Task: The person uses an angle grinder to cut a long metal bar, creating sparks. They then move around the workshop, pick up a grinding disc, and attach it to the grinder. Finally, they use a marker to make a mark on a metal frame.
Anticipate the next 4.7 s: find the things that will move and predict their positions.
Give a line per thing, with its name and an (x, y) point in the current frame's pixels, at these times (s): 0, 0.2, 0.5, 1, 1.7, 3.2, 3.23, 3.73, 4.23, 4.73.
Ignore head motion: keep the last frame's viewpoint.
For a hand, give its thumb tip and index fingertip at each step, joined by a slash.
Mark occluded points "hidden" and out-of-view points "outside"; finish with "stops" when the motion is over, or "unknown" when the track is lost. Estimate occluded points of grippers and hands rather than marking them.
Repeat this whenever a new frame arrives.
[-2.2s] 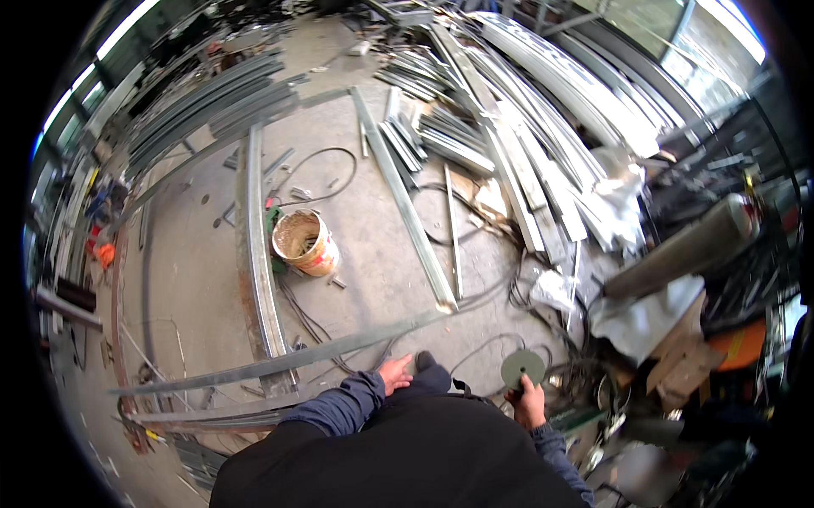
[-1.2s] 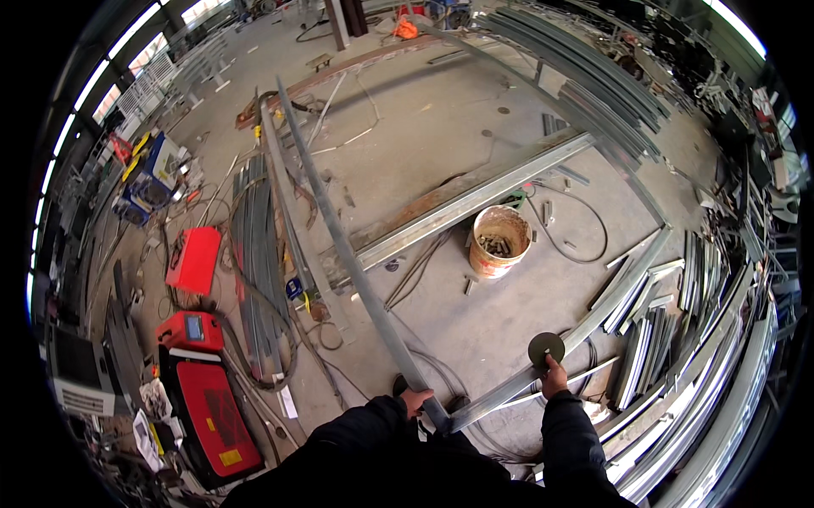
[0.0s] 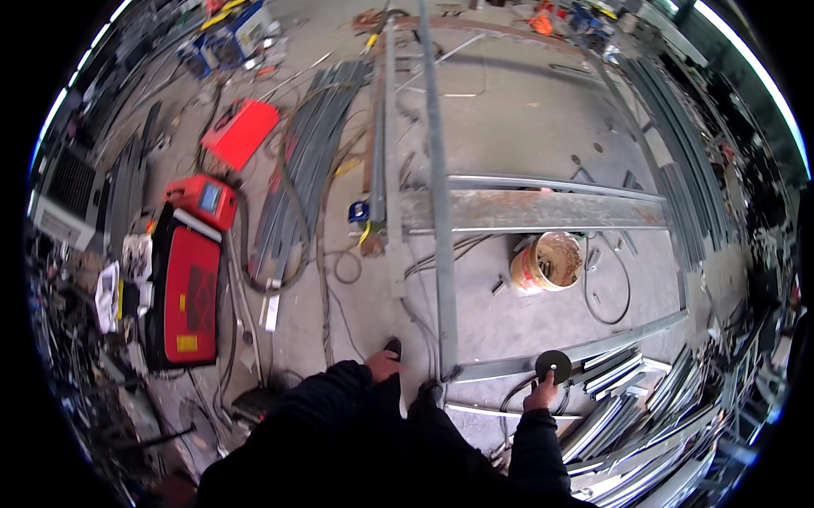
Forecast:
green cutting disc: (552, 367) (494, 356) (459, 316) (463, 310) (448, 320) stops
dark corded angle grinder: hidden hidden (348, 433) (348, 433) (348, 433) (351, 433) (349, 432) (361, 439) (358, 442) (334, 444)
left hand: (401, 367)/(399, 362) (322, 419)/(323, 416) (353, 497)/(353, 497) outside (367, 499)/(365, 498) (357, 429)/(352, 432) (357, 427)/(352, 430) (373, 436)/(372, 433) (368, 441)/(365, 438) (342, 440)/(345, 443)
right hand: (552, 370)/(550, 368) (497, 358)/(496, 355) (462, 322)/(470, 321) (468, 324)/(475, 322) (394, 420)/(403, 422) (404, 418)/(405, 413) (404, 419)/(404, 414) (403, 431)/(405, 425) (401, 433)/(404, 426) (407, 441)/(407, 434)

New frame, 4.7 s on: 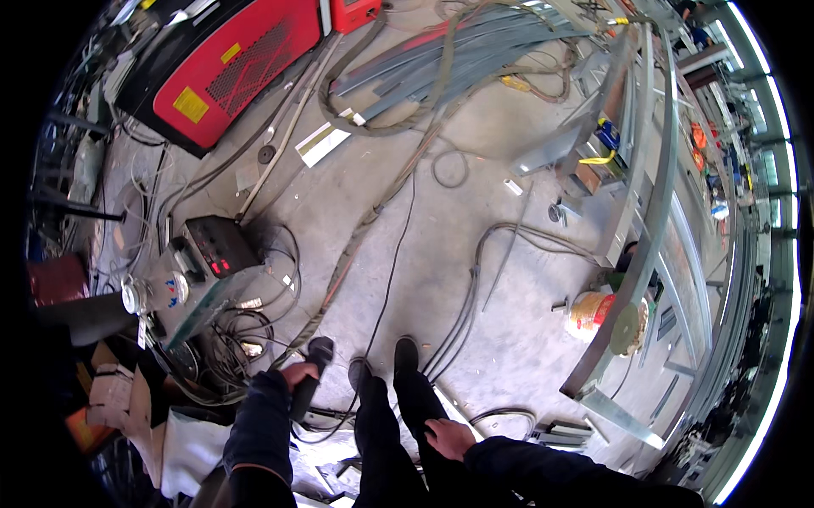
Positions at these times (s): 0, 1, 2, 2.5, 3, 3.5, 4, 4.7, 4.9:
dark corded angle grinder: (309, 377) outside hidden hidden hidden hidden hidden hidden hidden
grey flap disc: (322, 347) (307, 456) hidden hidden hidden hidden hidden hidden hidden
left hand: (318, 374)/(318, 377) outside/(309, 491) unknown
right hand: (427, 434)/(428, 422) (407, 305)/(391, 311) unknown

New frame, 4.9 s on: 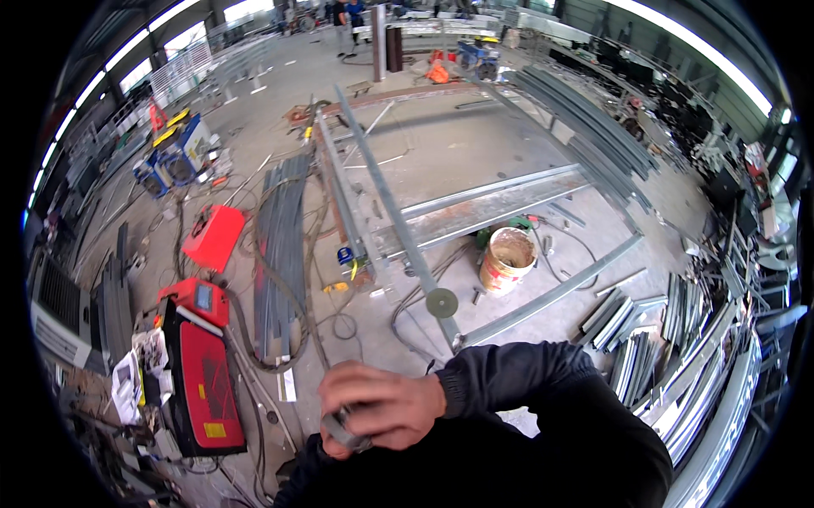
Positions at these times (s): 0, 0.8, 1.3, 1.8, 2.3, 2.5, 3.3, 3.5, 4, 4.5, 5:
green cutting disc: (441, 302) (441, 302) (441, 302) (441, 302) (441, 302) (441, 302) (440, 303) (440, 303) (439, 304) (440, 299) (420, 286)
dark corded angle grinder: (346, 434) (368, 411) (392, 404) (418, 399) (428, 388) (402, 387) (323, 346) (308, 330) (310, 305) (356, 315) (438, 335)
grey flap disc: hidden (390, 378) (420, 377) (455, 370) (481, 348) (469, 331) (400, 269) (390, 250) stops
left hand: (349, 435)/(343, 378) (375, 412)/(371, 364) (394, 411)/(387, 353) (417, 407)/(407, 366) (418, 391)/(415, 360) (343, 381)/(380, 356) (274, 337)/(305, 330) (271, 322)/(298, 312) (273, 294)/(302, 292) (316, 293)/(346, 289) (407, 297)/(423, 298)
right hand: (373, 442)/(355, 432) (432, 386)/(407, 372) (458, 378)/(434, 369) (456, 368)/(447, 366) (487, 331)/(469, 332) (483, 326)/(477, 330) (401, 266)/(401, 272) (392, 247)/(389, 252) (433, 279)/(448, 279) (449, 293)/(447, 300) (444, 271)/(436, 279)

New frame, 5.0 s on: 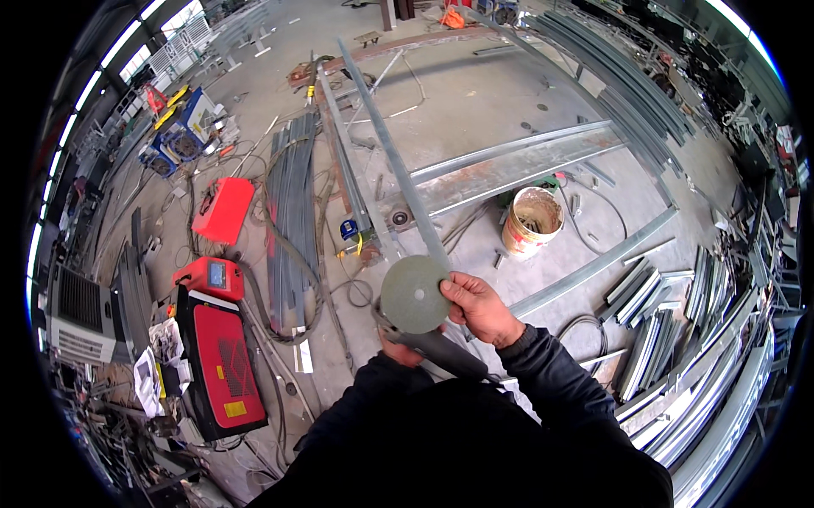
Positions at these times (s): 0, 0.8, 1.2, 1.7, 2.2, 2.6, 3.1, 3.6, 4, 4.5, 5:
green cutting disc: (417, 293) (411, 322) (410, 316) (413, 308) (418, 304) (421, 303) (419, 301) (425, 300) (425, 302) (441, 283) (502, 308)
dark corded angle grinder: (439, 349) (452, 361) (451, 356) (445, 356) (457, 354) (453, 357) (454, 355) (455, 354) (452, 355) (443, 332) (486, 350)
small metal lock nut: hidden hidden (471, 298) (458, 301) (443, 304) (414, 310) (412, 310) (412, 312) (412, 314) hidden hidden
left hand: (403, 303)/(423, 303) (433, 320)/(441, 329) (424, 313)/(435, 320) (424, 308)/(443, 294) (436, 310)/(447, 303) (418, 298)/(439, 287) (422, 303)/(441, 294) (418, 292)/(441, 288) (412, 293)/(440, 290) (410, 286)/(450, 286) (471, 342)/(487, 306)
right hand: (444, 282)/(435, 290) (430, 312)/(430, 319) (453, 303)/(454, 289) (417, 335)/(422, 292) (443, 323)/(439, 299) (419, 324)/(422, 315) (420, 320)/(420, 306) (423, 311)/(428, 310) (430, 317)/(424, 301) (440, 337)/(453, 293) (495, 354)/(527, 312)

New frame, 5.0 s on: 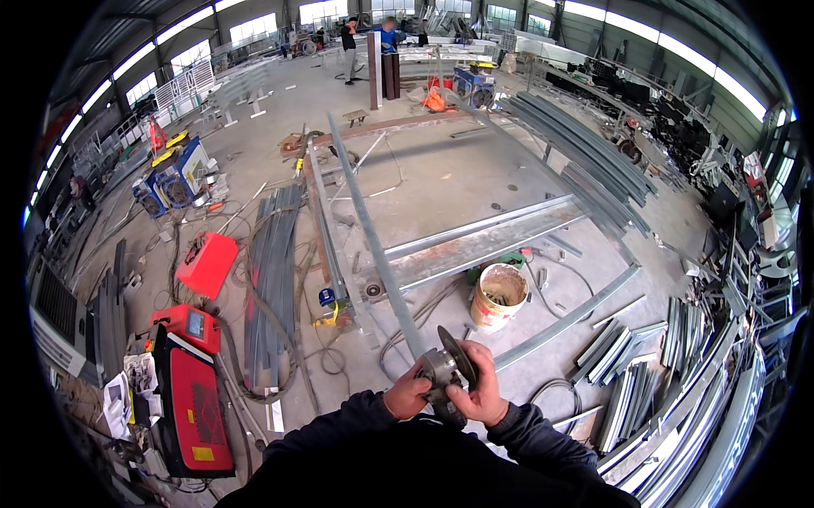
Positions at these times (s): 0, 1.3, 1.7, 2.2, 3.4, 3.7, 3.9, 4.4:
green cutting disc: (457, 356) (512, 384) (485, 325) (497, 313) (533, 406) (519, 405) (501, 403) (441, 409)
dark corded angle grinder: (441, 386) (493, 392) (463, 358) (463, 354) (488, 439) (478, 441) (473, 449) (438, 447)
small metal lock nut: hidden hidden hidden hidden (534, 407) (519, 405) (500, 403) hidden
left hand: (429, 381)/(445, 355) (483, 405)/(493, 380) (472, 344)/(467, 343) (439, 389)/(448, 375) (459, 470)/(454, 458) (448, 476)/(447, 466) (419, 448)/(422, 441) (388, 381)/(391, 379)
right hand: (448, 387)/(470, 349) (497, 428)/(529, 384) (507, 364)/(525, 340) (473, 350)/(476, 347) (523, 441)/(497, 429) (482, 434)/(489, 436) (470, 440)/(483, 436) (429, 447)/(450, 442)

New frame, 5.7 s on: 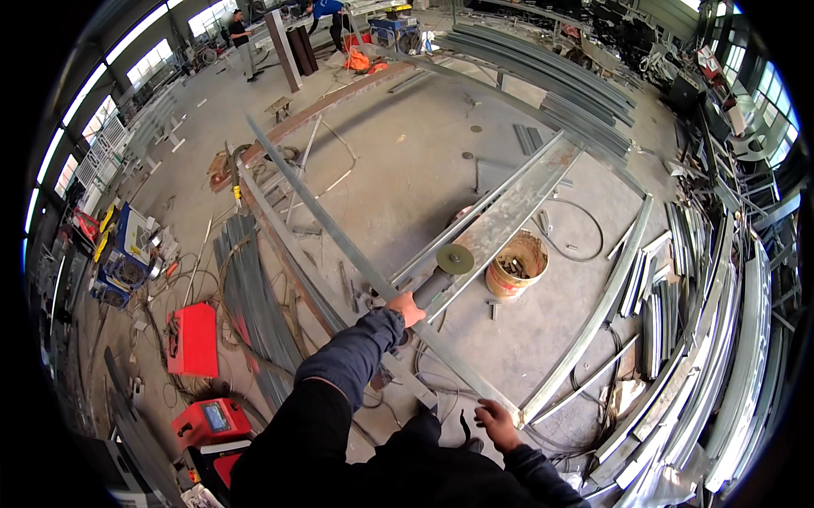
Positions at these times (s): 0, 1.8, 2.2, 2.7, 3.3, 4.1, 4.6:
left hand: (423, 313)/(411, 301) outside (193, 412)/(201, 407) (55, 231)/(60, 225) (97, 175)/(101, 170) (146, 123)/(145, 119) (165, 95)/(164, 94)
right hand: (478, 412)/(478, 404) (414, 455)/(421, 456) (286, 361)/(297, 374) (248, 263)/(250, 275) (199, 200)/(200, 209) (195, 176)/(196, 182) (206, 128)/(208, 130)

